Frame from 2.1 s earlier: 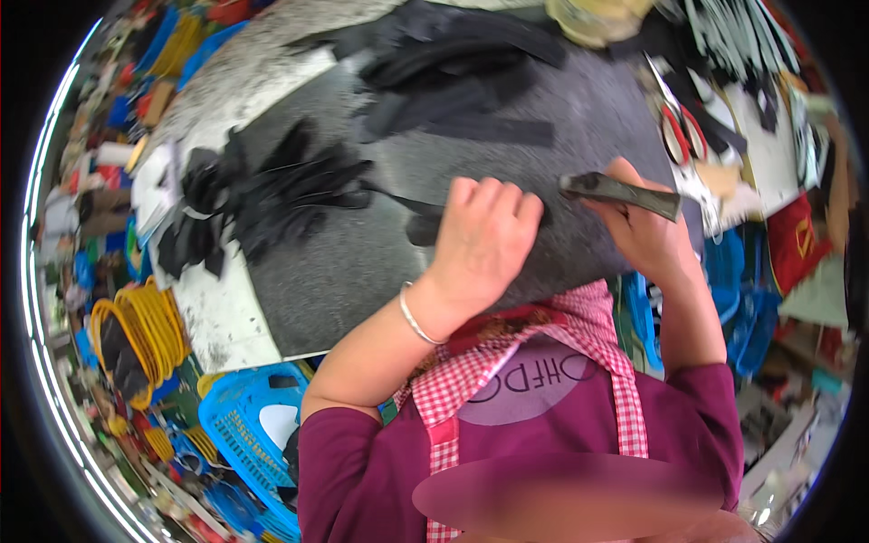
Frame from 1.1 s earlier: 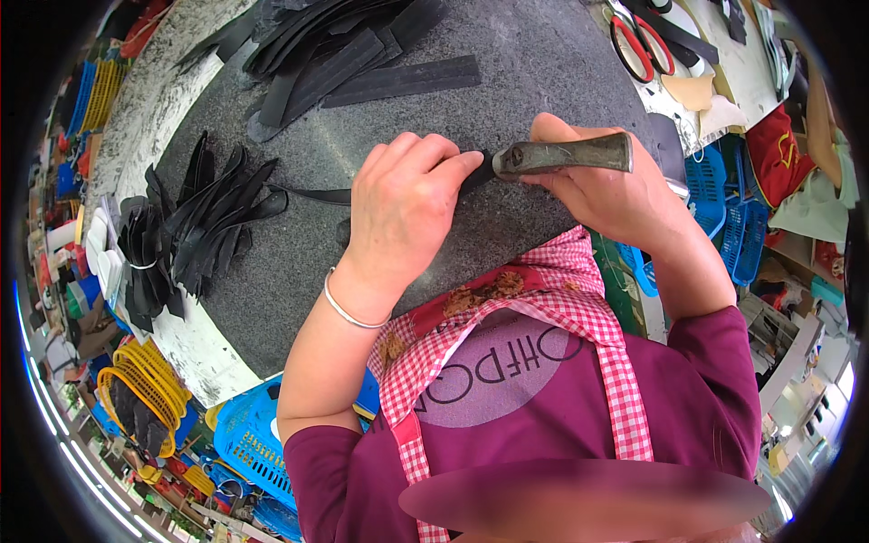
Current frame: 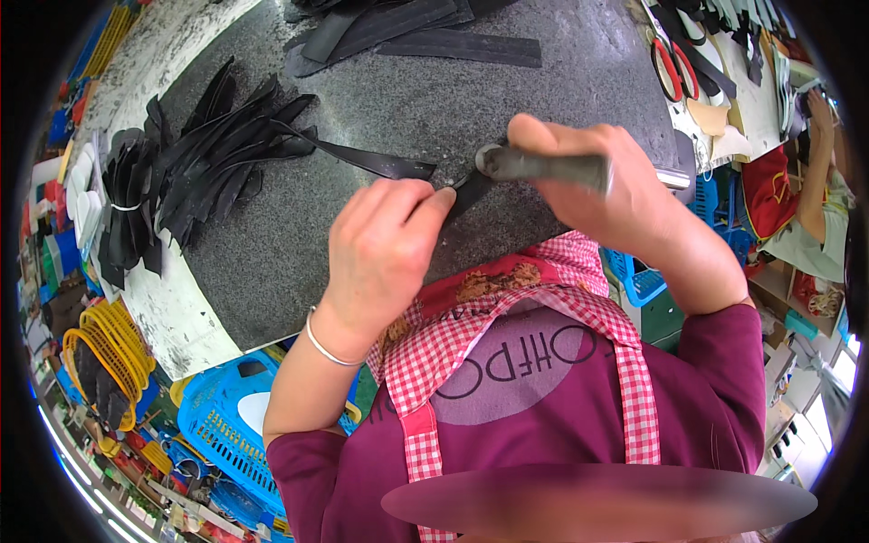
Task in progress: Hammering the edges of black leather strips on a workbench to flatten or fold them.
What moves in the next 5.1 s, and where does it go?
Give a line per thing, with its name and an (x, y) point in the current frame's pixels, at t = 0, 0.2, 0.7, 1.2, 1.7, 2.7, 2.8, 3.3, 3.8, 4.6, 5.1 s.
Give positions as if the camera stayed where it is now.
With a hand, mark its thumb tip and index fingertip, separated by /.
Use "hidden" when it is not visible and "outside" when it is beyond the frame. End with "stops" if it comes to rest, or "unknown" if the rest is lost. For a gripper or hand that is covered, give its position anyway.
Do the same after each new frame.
metal hammer: (543, 167) (521, 176) (474, 219) (462, 208) (442, 252) (593, 180) (602, 163) (602, 164) (596, 158) (576, 141) (573, 138)
black leather strip: (462, 198) (447, 209) (436, 242) (443, 239) (392, 255) (502, 217) (507, 216) (512, 210) (513, 213) stops
left hand: (434, 216)/(444, 194) (421, 220)/(426, 206) (405, 249)/(404, 233) (411, 258)/(399, 243) (412, 255)/(374, 242) (492, 145)/(520, 133) (506, 146)/(538, 130) (499, 162)/(512, 144) (494, 162)/(504, 148) (492, 177)/(491, 161) (495, 184)/(493, 165)
right hand: (526, 161)/(519, 147) (496, 181)/(498, 157) (452, 222)/(441, 195) (450, 215)/(437, 199) (439, 234)/(421, 223) (561, 201)/(572, 178) (562, 180)/(580, 156) (568, 170)/(587, 153) (571, 151)/(572, 133) (551, 152)/(566, 137) (548, 152)/(562, 137)

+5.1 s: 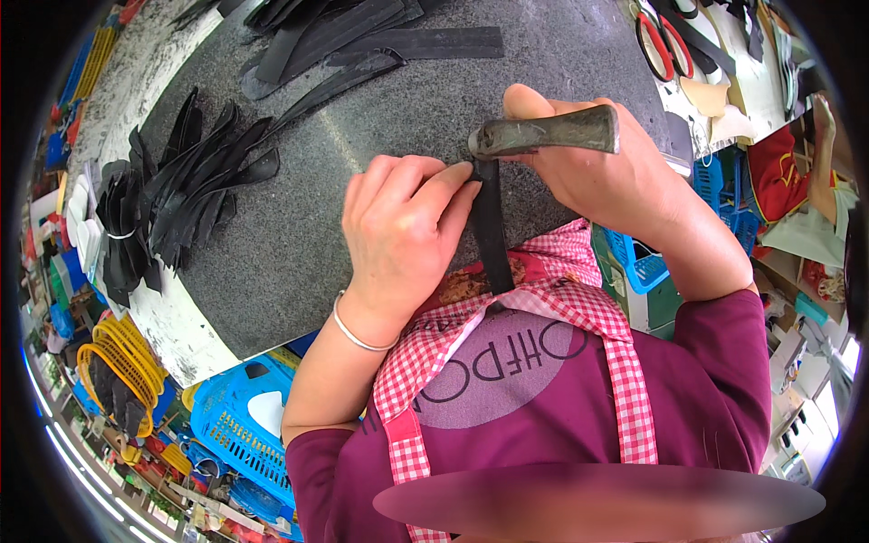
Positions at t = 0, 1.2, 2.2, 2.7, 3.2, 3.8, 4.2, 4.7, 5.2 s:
metal hammer: (545, 133) (580, 105) (516, 148) (493, 171) (465, 195) (465, 208) (605, 138) (603, 96) (529, 7)
black leather strip: (489, 224) (501, 135) (449, 175) (435, 206) (430, 227) (429, 233) (407, 149) (351, 136) hidden
black leather strip: (326, 90) (326, 90) (326, 90) (326, 90) (326, 90) (326, 90) (326, 90) (339, 128) hidden
left hand: (465, 188)/(461, 169) (470, 130)/(477, 114) (424, 189)/(428, 173) (413, 217)/(410, 207) (410, 249)/(405, 238) (415, 261)/(405, 244) (380, 168)/(384, 124) (341, 158)/(324, 139) (195, 130)/(176, 101)
right hand: (520, 150)/(532, 134) (541, 122)/(548, 100) (497, 153)/(477, 138) (462, 188)/(454, 161) (456, 211)/(441, 199) (457, 211)/(447, 198) (558, 159)/(571, 147) (563, 115)/(578, 106) (478, 33)/(495, 11)

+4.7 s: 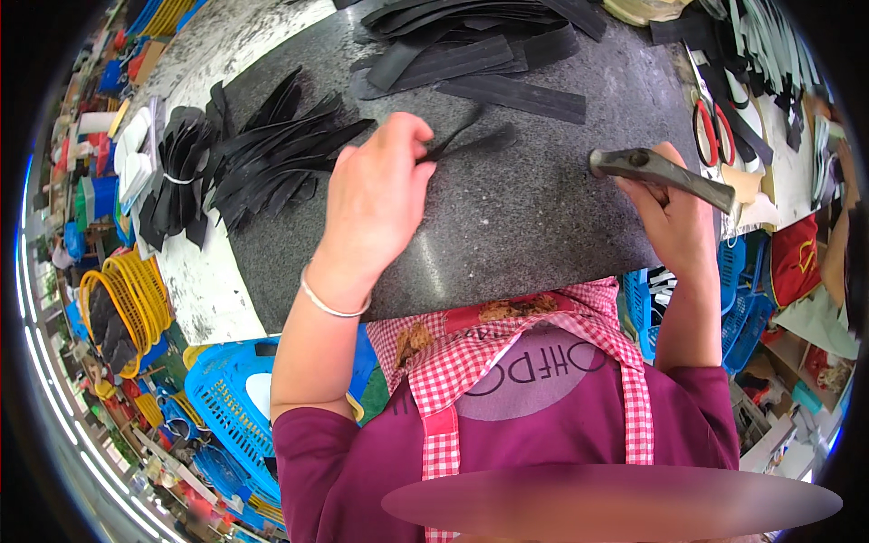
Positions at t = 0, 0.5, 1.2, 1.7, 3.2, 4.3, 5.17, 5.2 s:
metal hammer: (660, 172) (622, 87) (580, 63) (625, 205) (564, 217) (487, 264) (600, 213) (611, 208)
black leather strip: hidden hidden (446, 206) (551, 194) (492, 234) (513, 189) (481, 216) (468, 217)
left hand: (430, 169)/(422, 148) (309, 97)/(299, 63) (545, 222)/(553, 202) (538, 195)/(544, 170) (470, 235)/(474, 225) (453, 270)/(435, 256) (473, 162)/(479, 147) (486, 159)/(495, 143)
right hand: (624, 182)/(637, 176) (577, 98)/(594, 83) (559, 85)/(565, 62) (596, 204)/(612, 192) (542, 223)/(535, 210) (477, 253)/(467, 235) (562, 238)/(572, 219) (568, 235)/(578, 215)

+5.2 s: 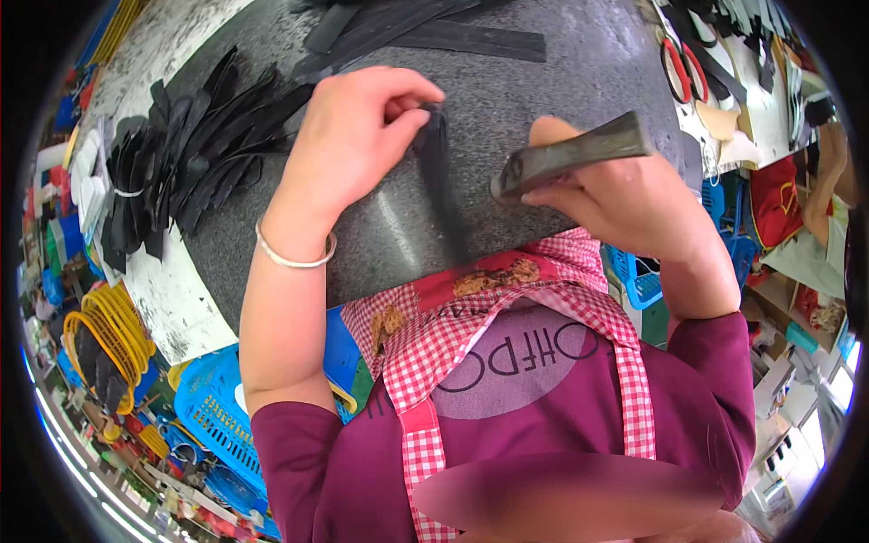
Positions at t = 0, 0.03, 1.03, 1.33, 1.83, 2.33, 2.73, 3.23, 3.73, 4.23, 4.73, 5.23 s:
metal hammer: (570, 153) (581, 146) (586, 141) (580, 146) (575, 121) (563, 125) (549, 122) (542, 130) (550, 142) (603, 109) (582, 97) (545, 131)
black leather strip: (437, 176) (423, 181) (453, 210) (450, 212) (459, 209) (472, 216) (473, 216) (479, 224) (476, 227) (507, 152) (501, 143) (474, 161)
left hand: (420, 120)/(425, 103) (435, 115)/(443, 96) (457, 148)/(483, 132) (464, 145)/(482, 133) (477, 149)/(480, 132) (468, 153)/(473, 135) (469, 164)/(472, 147) (474, 170)/(477, 156) (463, 187)/(465, 169) (481, 150)/(477, 141) (477, 151)/(489, 140) (451, 172)/(456, 158)
right hand: (530, 187)/(538, 164) (537, 182)/(545, 158) (547, 152)/(564, 137) (549, 155)/(557, 134) (542, 135)/(559, 120) (531, 138)/(539, 111) (520, 135)/(525, 102) (518, 138)/(526, 109) (520, 145)/(526, 118) (554, 128)/(568, 108) (550, 121)/(555, 96) (527, 135)/(522, 116)

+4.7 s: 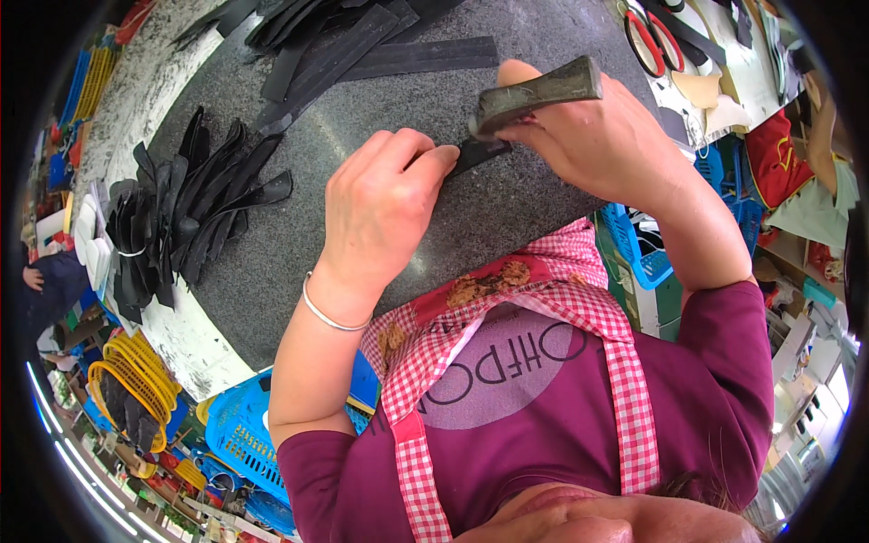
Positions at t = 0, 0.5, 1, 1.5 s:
metal hammer: (536, 95) (503, 138) (467, 170) (491, 133)
black leather strip: (464, 157) (440, 181) (418, 209) hidden
left hand: (442, 169)/(451, 157) (420, 195)/(421, 182) (404, 222)/(401, 210) (419, 196)/(410, 193)
right hand: (508, 126)/(508, 100) (486, 146)/(477, 128) (442, 172)/(431, 165) (468, 146)/(467, 131)

